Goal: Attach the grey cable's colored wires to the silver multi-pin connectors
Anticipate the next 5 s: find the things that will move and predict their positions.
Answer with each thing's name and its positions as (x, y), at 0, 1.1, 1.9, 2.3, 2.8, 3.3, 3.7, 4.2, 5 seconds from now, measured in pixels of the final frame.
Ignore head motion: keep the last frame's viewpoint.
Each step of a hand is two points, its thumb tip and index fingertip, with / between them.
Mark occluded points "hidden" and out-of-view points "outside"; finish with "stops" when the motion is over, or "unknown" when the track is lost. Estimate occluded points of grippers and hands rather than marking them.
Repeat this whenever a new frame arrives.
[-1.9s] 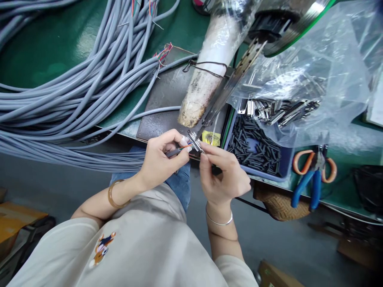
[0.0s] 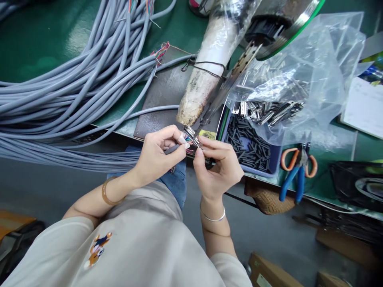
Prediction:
grey cable with colored wires: (174, 147) (172, 145) (178, 154) (182, 169) (175, 165) (172, 157) (175, 151) (174, 143) (172, 147)
silver multi-pin connector: (192, 136) (190, 135) (196, 150) (199, 162) (190, 160) (188, 149) (190, 144) (192, 137) (192, 138)
thin solder wire: (218, 124) (216, 120) (217, 124) (221, 133) (230, 140) (223, 135) (218, 131) (219, 127) (220, 124)
left hand: (190, 149)/(181, 148) (189, 143)/(182, 146) (200, 154)/(185, 155) (187, 178)/(194, 176) (189, 171)/(186, 171) (190, 163)/(176, 159) (195, 158)/(178, 151) (190, 143)/(178, 144) (188, 145)/(184, 149)
right hand: (195, 149)/(198, 154) (193, 146)/(194, 150) (194, 163)/(199, 171) (199, 158)/(204, 163) (202, 164)/(202, 158) unknown

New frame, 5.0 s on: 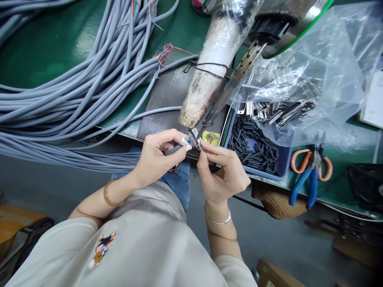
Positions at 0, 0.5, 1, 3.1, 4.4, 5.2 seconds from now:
grey cable with colored wires: (175, 149) (174, 148) (175, 148) (170, 170) (165, 168) (175, 163)
silver multi-pin connector: (195, 140) (196, 138) (195, 139) (192, 159) (192, 158) (200, 150)
small black sleeve: hidden hidden hidden hidden (256, 145) (212, 166)
thin solder wire: (224, 126) (223, 124) (222, 124) (227, 157) hidden hidden
left hand: (190, 147)/(187, 151) (189, 145)/(189, 151) (189, 148)/(187, 152) (184, 174)/(177, 168) (180, 169)/(177, 172) (188, 163)/(186, 163)
right hand: (198, 153)/(201, 156) (198, 149)/(200, 151) (196, 152)/(198, 156) (196, 191)/(196, 187) (238, 146)/(252, 150) (210, 167)/(210, 166)

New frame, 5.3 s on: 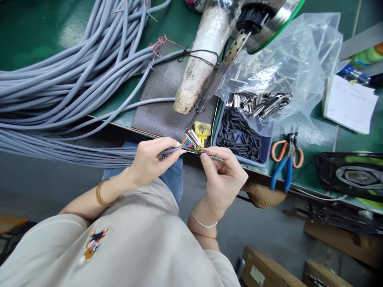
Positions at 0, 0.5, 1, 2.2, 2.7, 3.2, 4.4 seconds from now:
grey cable with colored wires: (170, 151) (170, 151) (166, 157) (167, 155) (168, 149) (168, 144) (170, 135)
silver multi-pin connector: (194, 139) (193, 140) (191, 143) (188, 144) (186, 139) (185, 138) (185, 123)
small black sleeve: (203, 153) (196, 154) (184, 156) hidden hidden hidden hidden
thin solder wire: hidden hidden hidden hidden (201, 122) (205, 123) (203, 114)
left hand: (182, 151)/(180, 151) (183, 152)/(180, 152) (173, 155)/(180, 146) (188, 158)/(178, 157) (185, 152)/(174, 149) (187, 150)/(173, 145) (188, 132)/(178, 133)
right hand: (202, 152)/(201, 152) (198, 154)/(198, 154) (191, 155)/(191, 149) (205, 153)/(202, 155) (194, 153)/(198, 152) (192, 159)/(196, 159) (192, 138)/(194, 141)

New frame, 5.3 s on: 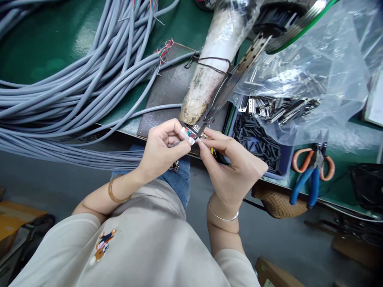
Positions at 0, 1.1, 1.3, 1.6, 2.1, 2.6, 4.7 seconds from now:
grey cable with colored wires: (180, 141) (173, 153) (173, 151) (174, 149) (173, 145) (174, 148) (157, 166)
silver multi-pin connector: (194, 131) (191, 142) (189, 145) (193, 141) (196, 133) (196, 134) (171, 166)
thin solder wire: hidden (210, 136) (234, 142) (215, 126) (214, 126) (214, 126) (251, 154)
left hand: (200, 142)/(184, 141) (187, 149)/(185, 150) (191, 152)/(181, 151) (190, 149)/(184, 148) (190, 142)/(187, 142) (190, 146)/(187, 146) (178, 167)/(176, 167)
right hand: (202, 145)/(198, 145) (215, 162)/(219, 157) (216, 175)/(222, 168) (197, 157)/(200, 157) (200, 147)/(200, 147) (201, 152)/(203, 152) (217, 182)/(212, 177)

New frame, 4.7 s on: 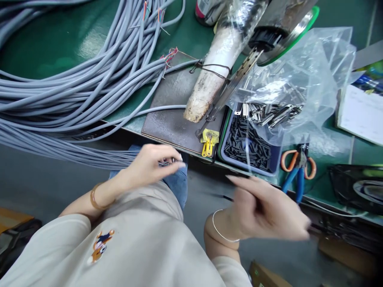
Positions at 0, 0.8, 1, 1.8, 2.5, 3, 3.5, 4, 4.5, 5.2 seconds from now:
grey cable with colored wires: (159, 79) (179, 171) (180, 153) (183, 155) (180, 151) (178, 151) (180, 154) stops
thin solder wire: (248, 149) (253, 159) (233, 139) hidden hidden hidden hidden (221, 124) hidden hidden
left hand: (181, 163)/(179, 163) (181, 179)/(178, 171) (196, 162)/(190, 155) (195, 154)/(191, 159) (196, 157)/(188, 151) (187, 154)/(187, 150) (195, 163)/(191, 155) (192, 155)/(188, 150) (193, 158)/(188, 150) (200, 161)/(187, 152)
right hand: (218, 175)/(213, 171) (288, 194)/(275, 174) (232, 162)/(222, 159) (200, 156)/(197, 160) (201, 151)/(200, 145) (186, 156)/(185, 162) (194, 153)/(194, 156) (205, 151)/(203, 163) (196, 152)/(195, 153) (196, 151)/(195, 158)

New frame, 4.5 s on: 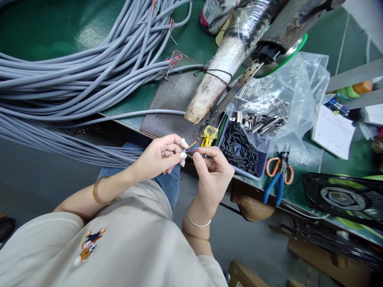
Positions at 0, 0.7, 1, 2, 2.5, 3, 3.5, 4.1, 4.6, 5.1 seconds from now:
grey cable with colored wires: (177, 151) (178, 153) (177, 152) (175, 148) (178, 155) (178, 156) (174, 157) (176, 214) (178, 159) (181, 151)
silver multi-pin connector: hidden hidden hidden hidden hidden hidden hidden hidden (257, 126) (230, 159)
left hand: (191, 157)/(186, 150) (198, 161)/(185, 152) (194, 155)/(183, 153) (187, 150)/(183, 146) (197, 162)/(183, 156) (194, 164)/(184, 157) (191, 158)/(188, 158) (186, 224)/(187, 236) (191, 163)/(178, 158) (198, 159)/(184, 150)
right hand: (193, 152)/(192, 153) (194, 151)/(192, 157) (204, 151)/(197, 151) (196, 157)/(195, 147) (193, 154)/(192, 157) (197, 155)/(195, 156) (193, 156)/(190, 160) (239, 163)/(240, 163) (257, 123)/(260, 128) (231, 163)/(239, 170)

